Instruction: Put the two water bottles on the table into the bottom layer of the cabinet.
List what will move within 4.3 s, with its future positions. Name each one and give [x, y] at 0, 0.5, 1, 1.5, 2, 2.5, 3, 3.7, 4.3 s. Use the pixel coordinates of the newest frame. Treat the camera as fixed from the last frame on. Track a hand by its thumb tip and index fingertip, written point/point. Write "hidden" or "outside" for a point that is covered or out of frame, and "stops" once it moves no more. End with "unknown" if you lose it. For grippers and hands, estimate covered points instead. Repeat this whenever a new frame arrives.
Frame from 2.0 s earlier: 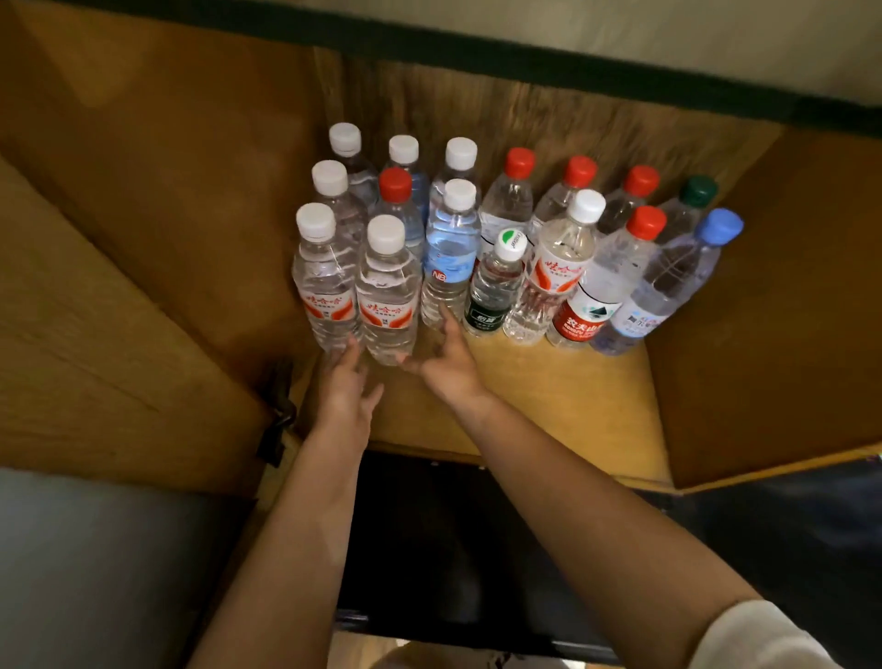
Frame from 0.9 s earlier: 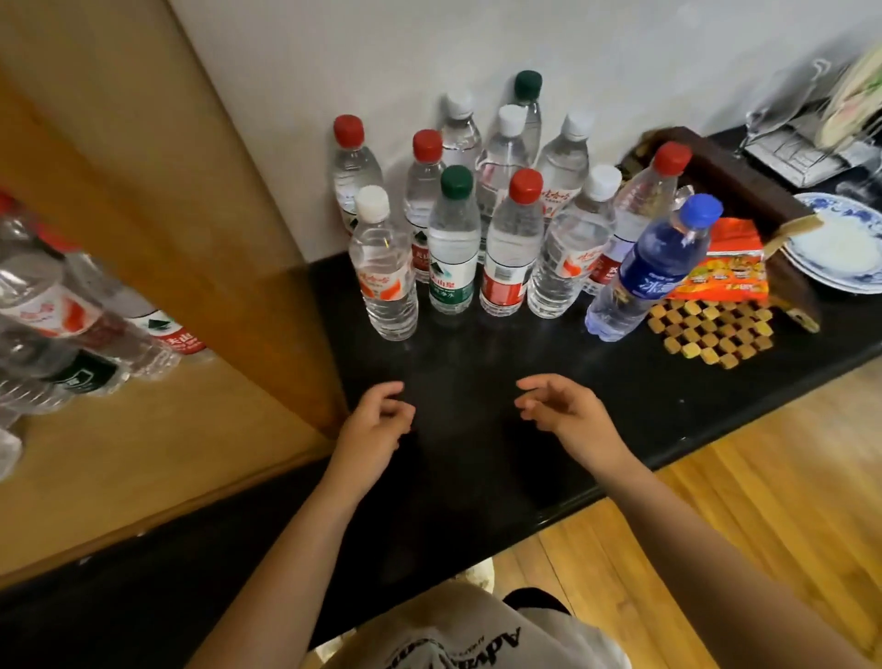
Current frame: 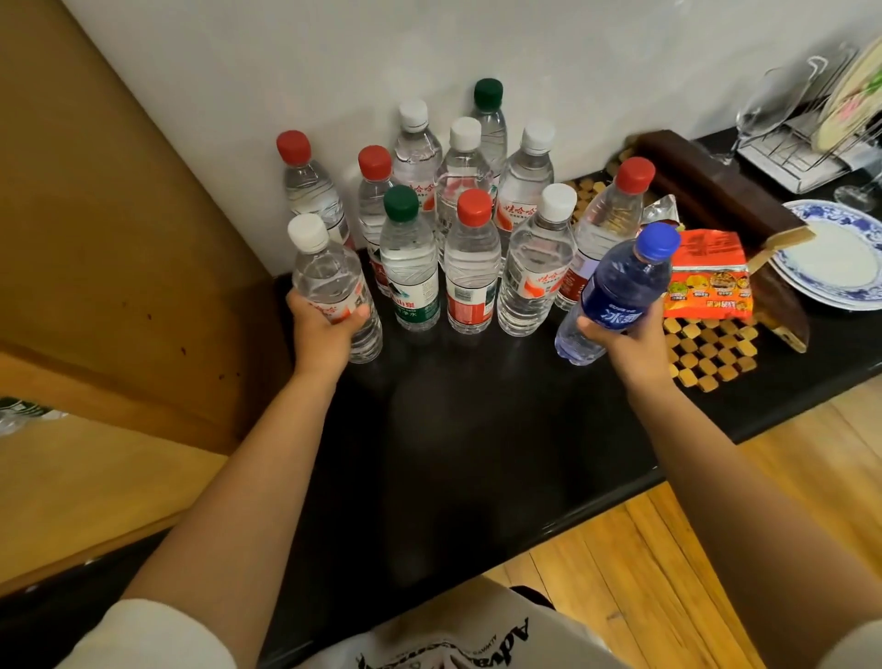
white-capped water bottle with red and white label: [335, 291] [343, 390] [227, 541] outside outside outside outside outside outside
blue-capped water bottle with dark blue label: [619, 295] [540, 379] [391, 499] [147, 531] [18, 475] [21, 471] [25, 461] outside outside
left hand: [365, 306]/[312, 278] [380, 415]/[334, 363] [286, 566]/[233, 500] outside outside outside outside outside outside
right hand: [575, 324]/[623, 279] [498, 407]/[540, 360] [329, 559]/[369, 486] [79, 610]/[135, 523] outside/[2, 465] outside [10, 527]/[10, 457] outside/[2, 407] outside

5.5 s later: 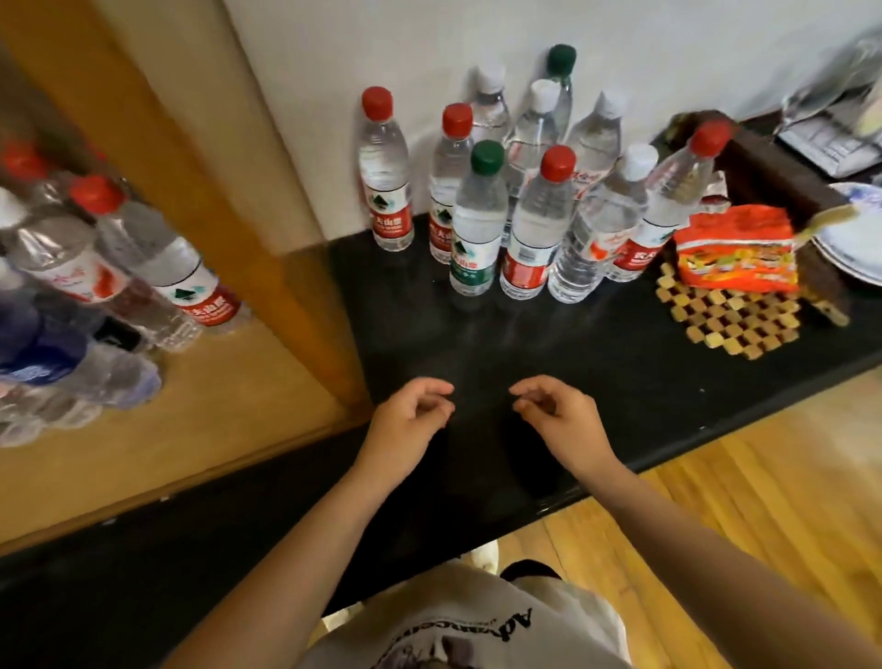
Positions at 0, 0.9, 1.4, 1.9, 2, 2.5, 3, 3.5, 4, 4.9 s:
green-capped water bottle: [478, 221] [492, 215] [497, 276] [421, 425] [384, 450] [115, 503] [71, 397] [65, 331] [77, 332] [111, 322]
white-capped water bottle with red and white label: [599, 228] [610, 220] [601, 286] [497, 408] [469, 431] [224, 477] [178, 374] [175, 305] [173, 305] [177, 298]
left hand: [449, 403]/[458, 386] [492, 214]/[463, 186] [499, 279]/[476, 229] [443, 434]/[423, 365] [410, 461]/[390, 388] [183, 492]/[157, 420] [126, 387]/[79, 349] [110, 324]/[44, 303] [115, 352]/[78, 356] [114, 362]/[141, 363]
right hand: [520, 408]/[507, 393] [583, 237]/[624, 198] [570, 309]/[604, 256] [468, 437]/[508, 370] [442, 458]/[486, 390] [238, 513]/[254, 427] [172, 407]/[207, 328] [162, 339]/[206, 267] [153, 339]/[203, 264] [151, 335]/[205, 265]

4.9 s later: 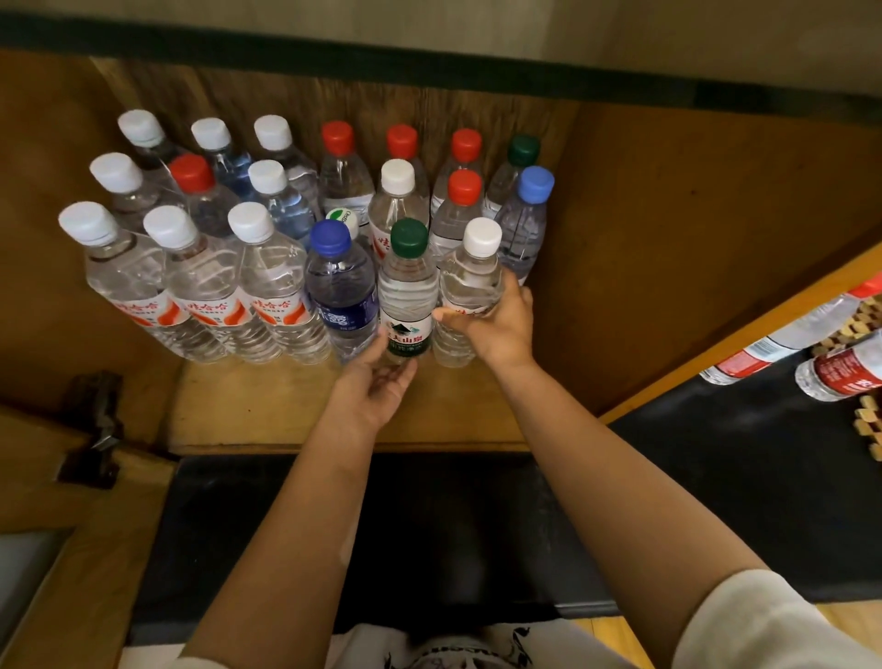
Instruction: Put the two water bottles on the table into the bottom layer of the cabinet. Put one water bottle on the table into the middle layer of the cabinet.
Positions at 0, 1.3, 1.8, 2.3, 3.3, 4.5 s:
red-capped water bottle: [779, 338] [779, 338] [779, 338] [780, 324] [754, 450] [382, 467]
red-capped water bottle: [843, 370] [843, 370] [843, 370] [865, 341] [805, 446] [528, 345]
left hand: [390, 326]/[402, 333] [483, 446]/[495, 451] [756, 403]/[727, 365] [862, 306]/[838, 282] [831, 456]/[829, 423] [411, 449]/[399, 418]
right hand: [433, 313]/[484, 266] [517, 482]/[511, 431] [796, 423]/[793, 405] outside [821, 476]/[859, 426] [492, 373]/[537, 319]

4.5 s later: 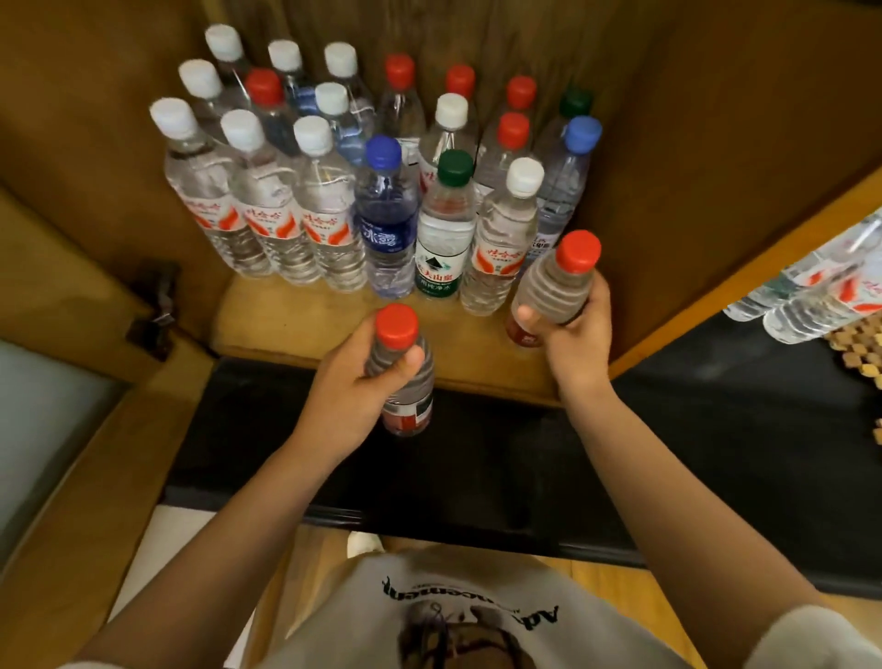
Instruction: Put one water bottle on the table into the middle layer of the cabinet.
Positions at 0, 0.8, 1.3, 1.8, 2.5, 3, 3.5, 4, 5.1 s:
red-capped water bottle: [401, 372] [396, 382] [404, 387] [409, 389] hidden hidden outside outside hidden
red-capped water bottle: [551, 290] [556, 245] [557, 246] [555, 246] [566, 226] stops
left hand: [431, 348]/[424, 322] [408, 419]/[395, 339] [434, 439]/[403, 355] [426, 436]/[406, 366] unknown
right hand: [513, 309]/[564, 260] [526, 260]/[580, 224] [540, 276]/[585, 226] [512, 292]/[596, 246] unknown

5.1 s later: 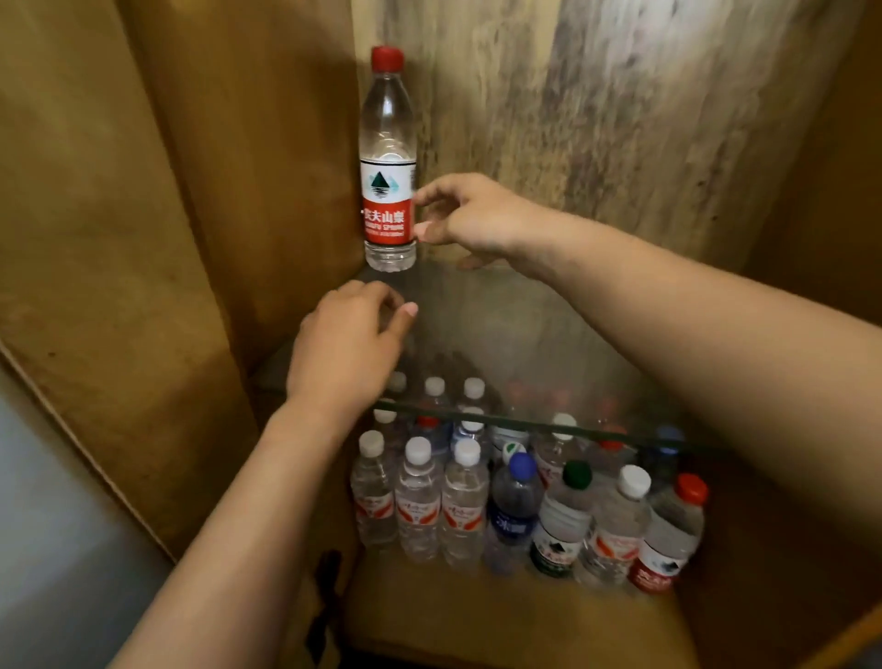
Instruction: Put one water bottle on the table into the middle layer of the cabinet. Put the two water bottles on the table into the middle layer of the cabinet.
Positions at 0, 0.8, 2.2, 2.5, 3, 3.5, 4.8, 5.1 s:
white-capped water bottle with red and white label: hidden outside outside outside outside outside outside [778, 277]
left hand: [411, 298]/[402, 303] outside outside outside outside outside outside/[837, 473] outside/[879, 151]
right hand: [414, 229]/[407, 201] outside outside outside outside outside outside outside

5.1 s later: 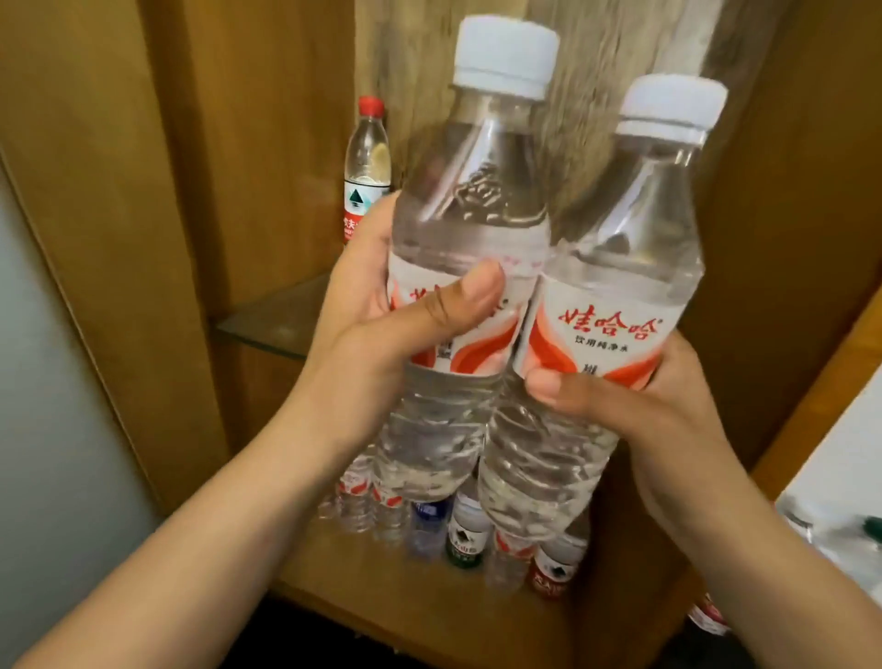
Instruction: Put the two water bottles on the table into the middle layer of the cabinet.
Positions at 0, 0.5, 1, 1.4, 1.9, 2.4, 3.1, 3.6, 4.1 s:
white-capped water bottle with red and white label: [458, 269] [435, 197] [426, 215] [426, 214] [418, 199] [415, 190] [412, 186] stops
white-capped water bottle with red and white label: [599, 317] [517, 214] [502, 230] [500, 228] [472, 211] [462, 203] [456, 201] stops
left hand: [496, 281]/[479, 202] [463, 169]/[442, 137] [456, 194]/[440, 167] [451, 316]/[402, 218] [435, 272]/[399, 208] [424, 255]/[388, 202] [422, 251]/[387, 200] [421, 258]/[383, 192] [408, 259]/[377, 195]
right hand: [523, 412]/[547, 289] [471, 235]/[505, 201] [461, 267]/[496, 222] [470, 315]/[508, 239] [447, 277]/[484, 225] [440, 257]/[487, 203] [437, 253]/[477, 199] [437, 248]/[482, 180] [433, 252]/[487, 184]

